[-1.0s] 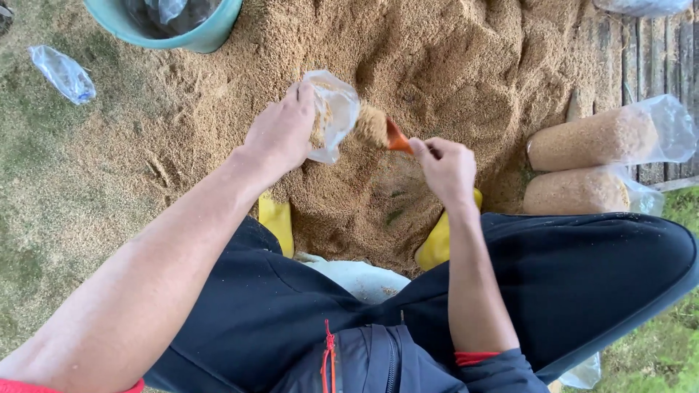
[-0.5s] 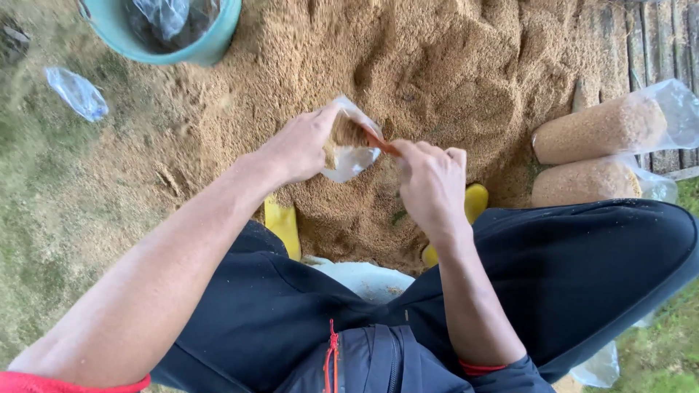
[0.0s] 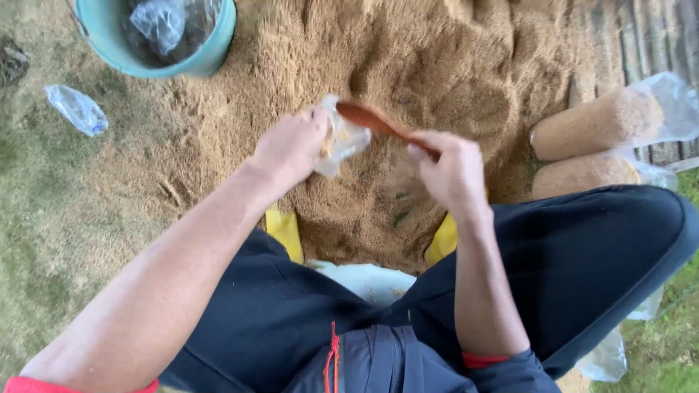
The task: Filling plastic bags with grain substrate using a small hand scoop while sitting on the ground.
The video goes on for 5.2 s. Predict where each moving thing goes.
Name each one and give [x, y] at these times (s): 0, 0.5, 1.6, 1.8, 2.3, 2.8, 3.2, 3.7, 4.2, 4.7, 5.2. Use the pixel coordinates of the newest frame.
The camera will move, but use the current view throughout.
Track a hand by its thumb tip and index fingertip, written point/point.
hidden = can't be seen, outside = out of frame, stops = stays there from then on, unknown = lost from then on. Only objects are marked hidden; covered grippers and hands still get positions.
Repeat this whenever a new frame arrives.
orange plastic scoop: [382, 126] [378, 112] [360, 186] [382, 178] [502, 185] [452, 149] [395, 163] [393, 187] [392, 196] [402, 173] [392, 142]
clear plastic bag partly filled with substrate: [341, 138] [320, 133] [345, 120] [352, 104] [428, 137] [451, 144] [382, 165] [372, 199] [365, 203] [357, 202] [351, 208]
left hand: [303, 148]/[329, 121] [295, 148]/[296, 148] [305, 134]/[323, 113] [332, 128]/[339, 131] [407, 133]/[408, 137] [428, 157]/[436, 130] [372, 203]/[382, 147] [335, 226]/[354, 184] [335, 223]/[356, 193] [333, 220]/[339, 217] [330, 223]/[338, 226]
right hand: [413, 152]/[406, 141] [406, 138]/[402, 141] [371, 185]/[373, 192] [388, 175]/[391, 186] [530, 196]/[525, 206] [477, 162]/[471, 161] [434, 180]/[423, 176] [445, 191]/[414, 183] [439, 198]/[424, 196] [441, 163]/[443, 163] [439, 141]/[427, 149]

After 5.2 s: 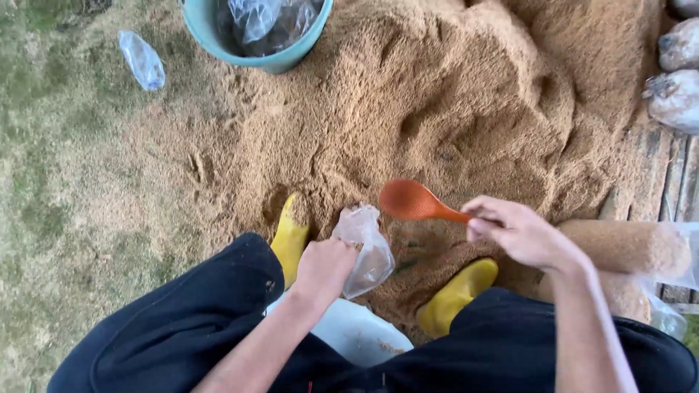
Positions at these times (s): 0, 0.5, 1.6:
orange plastic scoop: [428, 206] [439, 173] [453, 180]
clear plastic bag partly filled with substrate: [364, 249] [360, 244] [395, 213]
left hand: [338, 257]/[345, 261] [340, 248]/[349, 244] [367, 225]/[378, 198]
right hand: [474, 223]/[460, 225] [453, 196]/[452, 191] [480, 192]/[475, 190]

